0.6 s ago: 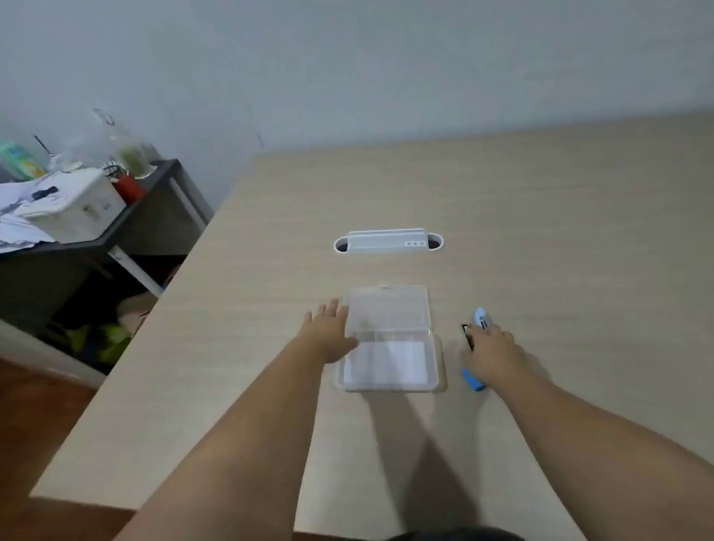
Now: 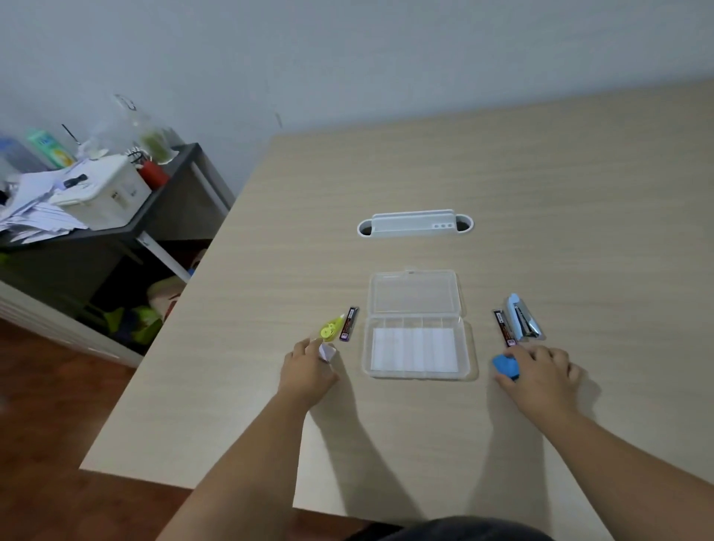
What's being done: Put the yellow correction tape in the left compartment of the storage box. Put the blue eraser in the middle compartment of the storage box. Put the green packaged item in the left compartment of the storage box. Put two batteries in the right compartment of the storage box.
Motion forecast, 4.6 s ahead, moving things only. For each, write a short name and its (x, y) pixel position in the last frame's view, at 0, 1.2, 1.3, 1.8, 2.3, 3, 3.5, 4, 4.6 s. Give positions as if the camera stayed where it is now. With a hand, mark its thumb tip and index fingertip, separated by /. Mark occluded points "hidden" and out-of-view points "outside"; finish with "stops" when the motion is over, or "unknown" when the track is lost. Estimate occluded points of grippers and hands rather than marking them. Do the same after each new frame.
pale pink eraser: (327, 351) (374, 355) stops
blue eraser: (507, 366) (395, 355) (397, 359) (396, 353) stops
yellow correction tape: (332, 328) (332, 328) (332, 328) (332, 325) (414, 346) (415, 359) stops
small green packaged item: hidden (539, 352) (539, 352) (539, 352) (537, 355) (446, 309) (376, 313) (375, 332) (375, 332)
left hand: (329, 370)/(321, 341) (368, 350)/(370, 341) (349, 335)/(352, 321) (339, 332)/(327, 313) (423, 348)/(417, 328) (373, 343)/(362, 326) (382, 367)/(360, 326) (384, 367)/(360, 328) (385, 362)/(362, 309)
right hand: (499, 375)/(508, 354) (394, 359)/(387, 347) (392, 361)/(390, 354) (484, 321)/(479, 317) (532, 372)/(533, 347) (437, 318)/(438, 299) (364, 320)/(370, 305) (377, 312)/(375, 312) (514, 335)/(527, 319)

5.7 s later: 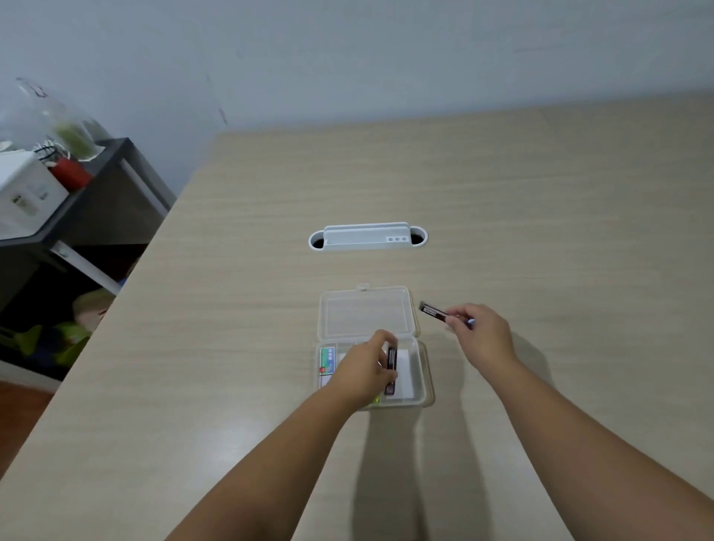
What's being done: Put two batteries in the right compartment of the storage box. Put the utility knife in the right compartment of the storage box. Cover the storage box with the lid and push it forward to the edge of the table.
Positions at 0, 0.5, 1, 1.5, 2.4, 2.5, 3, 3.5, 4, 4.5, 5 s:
clear plastic storage box: (370, 351) (370, 351) (370, 351) (370, 351) (370, 351) (370, 351) (374, 355) (388, 370) (380, 367) (381, 324) (371, 265)
slim dark pencil lead case: (444, 316) (395, 365) (398, 374) stops
light blue stapler: (474, 335) (474, 335) (473, 336) (415, 361) stops
left hand: (394, 373)/(396, 346) (371, 371)/(368, 337) (364, 411)/(350, 336) (372, 401)/(354, 331) (373, 400)/(353, 332) (375, 393)/(349, 328) (319, 305)/(340, 313) (364, 365)/(350, 336) (371, 371)/(355, 336) (366, 341)/(359, 319) (343, 286)/(351, 258)
right hand: (451, 318)/(446, 314) (393, 348)/(395, 341) (462, 352)/(486, 332) (404, 376)/(415, 363) (388, 386)/(403, 348) (406, 371)/(416, 338) (430, 356)/(420, 356) (440, 340)/(442, 339) (398, 381)/(400, 344) (399, 341)/(411, 332) (394, 278)/(394, 261)

